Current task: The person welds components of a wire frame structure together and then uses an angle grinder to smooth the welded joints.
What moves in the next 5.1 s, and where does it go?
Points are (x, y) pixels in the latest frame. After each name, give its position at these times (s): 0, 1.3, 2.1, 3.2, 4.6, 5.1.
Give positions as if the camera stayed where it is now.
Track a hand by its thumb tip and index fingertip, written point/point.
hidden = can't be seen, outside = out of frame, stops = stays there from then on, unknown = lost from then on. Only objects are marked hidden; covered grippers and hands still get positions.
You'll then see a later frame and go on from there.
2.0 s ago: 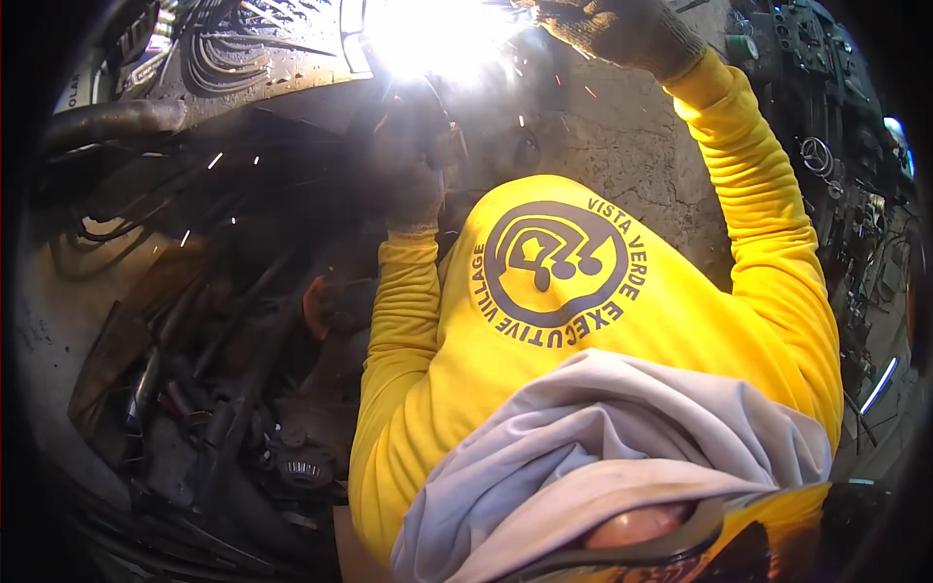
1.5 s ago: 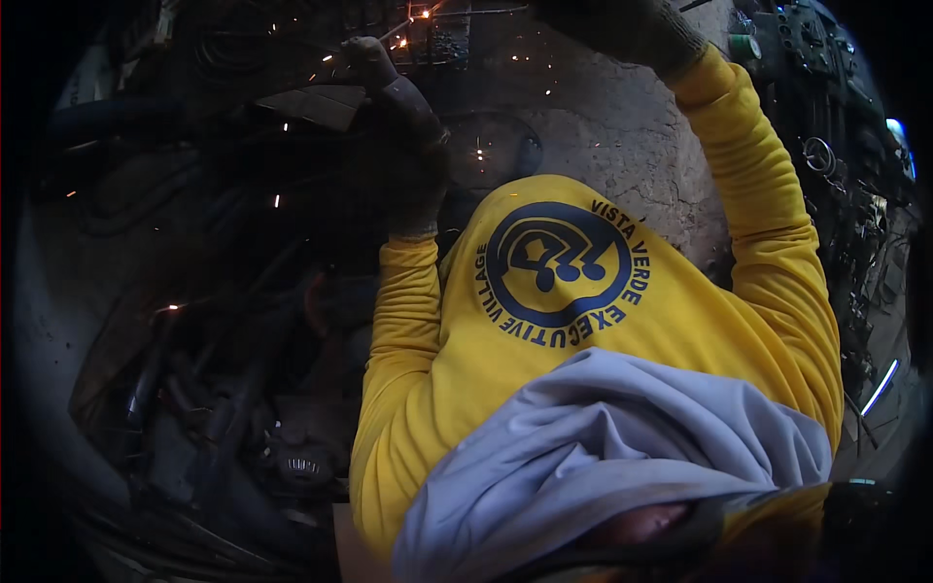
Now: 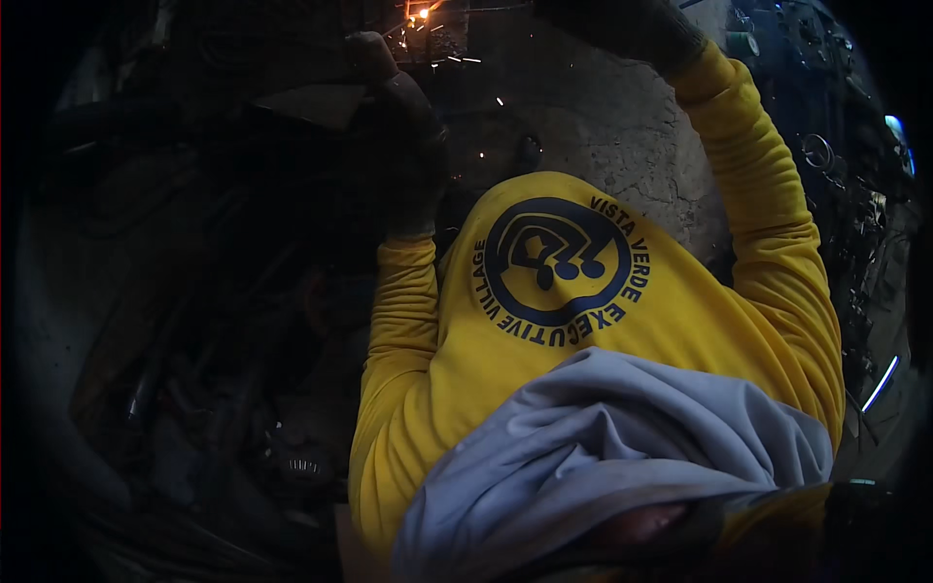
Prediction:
welding electrode holder: (402, 93) (435, 141) (412, 95) (417, 89) (355, 122) (340, 144)
thin metal rod: (488, 9) hidden (486, 9) (479, 11) (479, 1) outside
left hand: (436, 129)/(407, 110) (442, 123)/(412, 105) (442, 124)/(412, 103) (444, 112)/(428, 103) (390, 157)/(372, 144) (383, 159)/(367, 153)
right hand: (549, 6)/outside (564, 8)/outside (545, 7)/outside (542, 9)/outside outside outside

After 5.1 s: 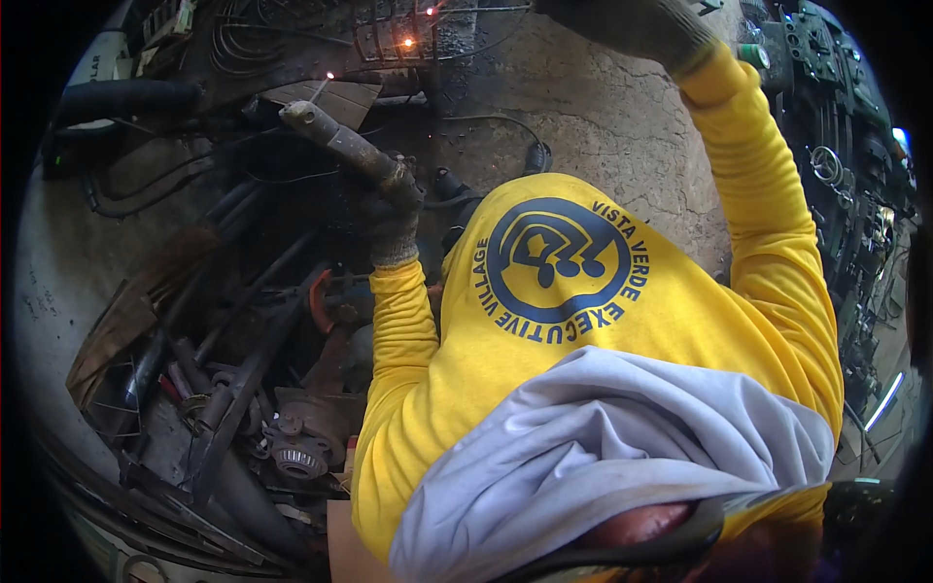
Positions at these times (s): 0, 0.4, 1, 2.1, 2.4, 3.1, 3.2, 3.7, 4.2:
welding electrode holder: (354, 149) (348, 151) (360, 159) (363, 161) (363, 162) (363, 166) (355, 171) (263, 299) (274, 357)
thin metal rod: (485, 9) (465, 32) (475, 46) (485, 41) (487, 40) (509, 51) (557, 41) hidden hidden
left hand: (396, 166)/(380, 160) (389, 169)/(391, 169) (390, 186)/(375, 167) (401, 178)/(391, 173) (408, 183)/(394, 168) (400, 184)/(397, 179) (386, 189)/(393, 183) (311, 260)/(290, 251) (317, 317)/(288, 306)
right hand: (556, 2)/outside (547, 43)/(542, 37) (555, 61)/(556, 60) (565, 52)/(532, 37) (568, 51)/(536, 36) (597, 72)/(581, 61) (624, 73)/(609, 55) outside outside

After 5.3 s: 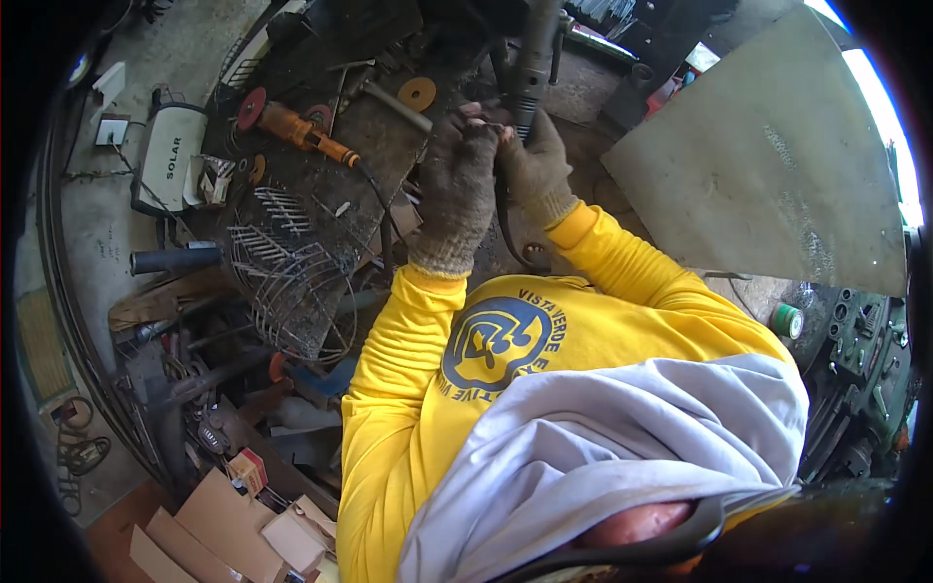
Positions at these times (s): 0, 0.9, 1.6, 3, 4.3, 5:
welding electrode holder: (531, 73) (559, 9) (552, 28) hidden hidden hidden
orange angle grinder: (294, 128) (294, 128) (294, 128) hidden (385, 187) (415, 258)
left hand: (489, 128)/(484, 116) (428, 340)/(423, 337) (441, 340)/(431, 336) (411, 281)/(394, 279) (461, 178)/(436, 181) (479, 221)/(464, 213)
right hand: (499, 128)/(501, 107) (536, 44)/(579, 17) (529, 62)/(573, 30) (332, 160)/(334, 160) (534, 188)/(507, 159) (557, 230)/(520, 196)

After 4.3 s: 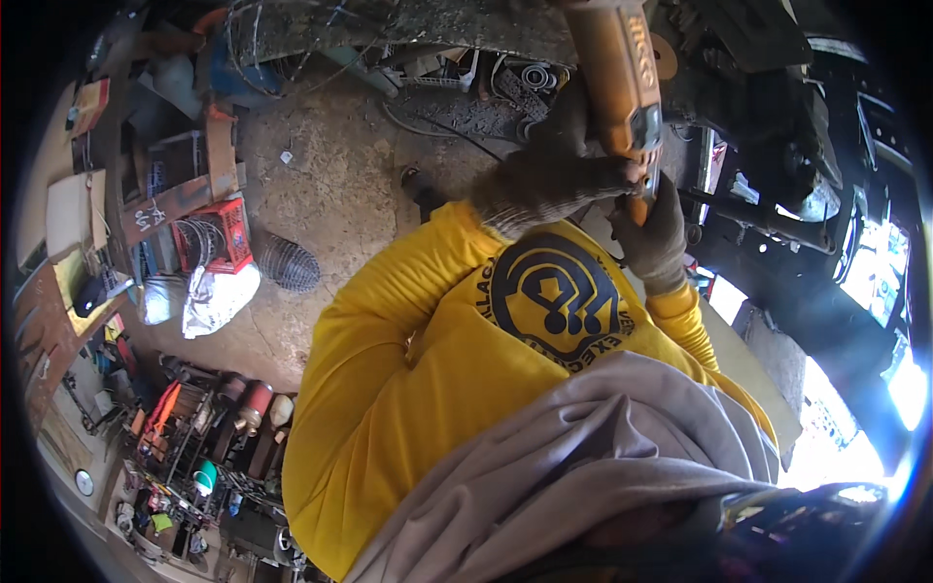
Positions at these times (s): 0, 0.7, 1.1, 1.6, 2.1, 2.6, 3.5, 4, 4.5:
orange angle grinder: (620, 73) (519, 115) stops
left hand: (623, 147)/(602, 98) (567, 178)/(564, 140) (576, 211)/(559, 164) (581, 208)/(561, 160) (577, 209)/(558, 163) (569, 203)/(552, 163) (586, 208)/(561, 163) (574, 205)/(566, 176) (580, 207)/(567, 180)
right hand: (615, 212)/(641, 171) (575, 257)/(601, 196) (568, 271)/(596, 211) (570, 266)/(591, 209) (571, 268)/(597, 209) (571, 267)/(597, 203) stops

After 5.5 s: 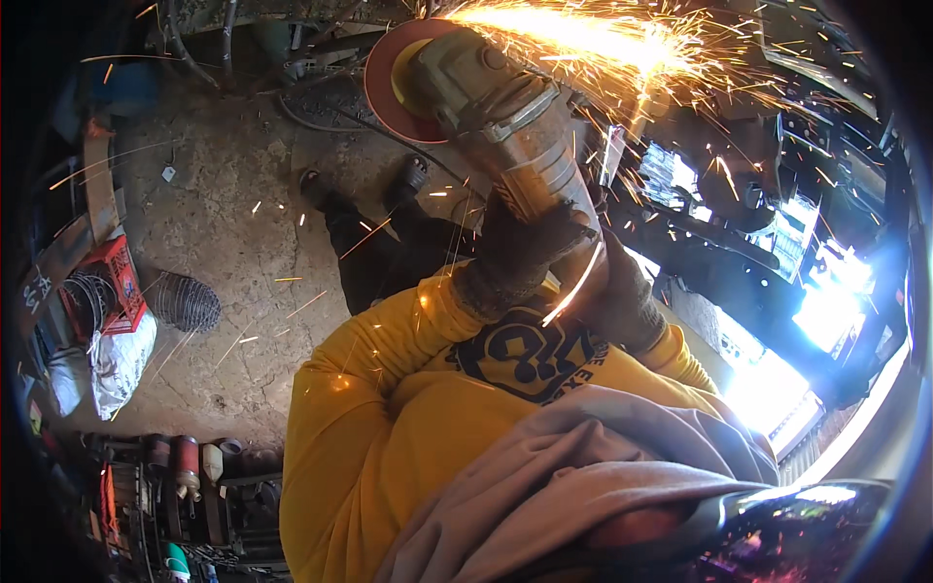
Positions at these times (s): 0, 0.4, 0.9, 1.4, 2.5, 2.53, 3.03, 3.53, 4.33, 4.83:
orange angle grinder: (516, 134) (513, 134) (510, 133) (517, 141) (479, 185) (481, 181) (317, 209) (306, 260) (287, 265) (287, 265)
left hand: (568, 233)/(568, 216) (574, 241)/(572, 209) (555, 236)/(570, 211) (579, 237)/(565, 186) (468, 388)/(490, 280) (468, 386)/(488, 276) (281, 401)/(326, 307) (241, 431)/(295, 350) (215, 444)/(281, 359) (218, 446)/(281, 359)
right hand: (567, 295)/(583, 226) (566, 294)/(581, 223) (561, 289)/(578, 224) (567, 292)/(584, 225) (406, 390)/(459, 321) (404, 389)/(457, 320) (264, 413)/(330, 359) (203, 445)/(288, 415) (186, 459)/(277, 429) (183, 458)/(275, 429)

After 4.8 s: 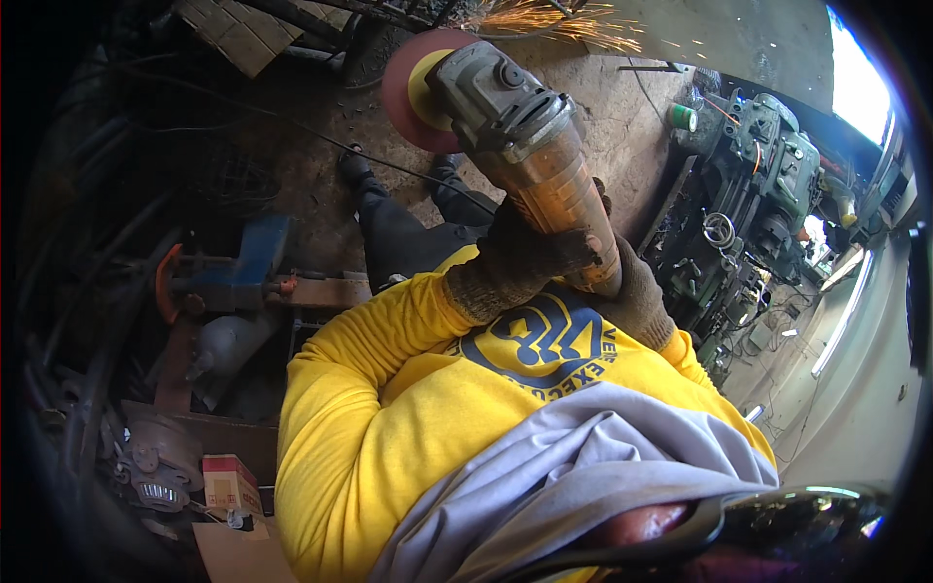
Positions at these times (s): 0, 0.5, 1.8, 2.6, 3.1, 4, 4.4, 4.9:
orange angle grinder: (523, 143) (522, 141) (517, 143) (513, 141) (510, 141) (507, 140) (509, 139) (496, 161)
left hand: (597, 249)/(578, 183) (596, 249)/(579, 183) (587, 246)/(569, 180) (585, 244)/(566, 179) (584, 245)/(565, 177) (585, 241)/(570, 181) (582, 240)/(572, 183) (579, 260)/(561, 194)

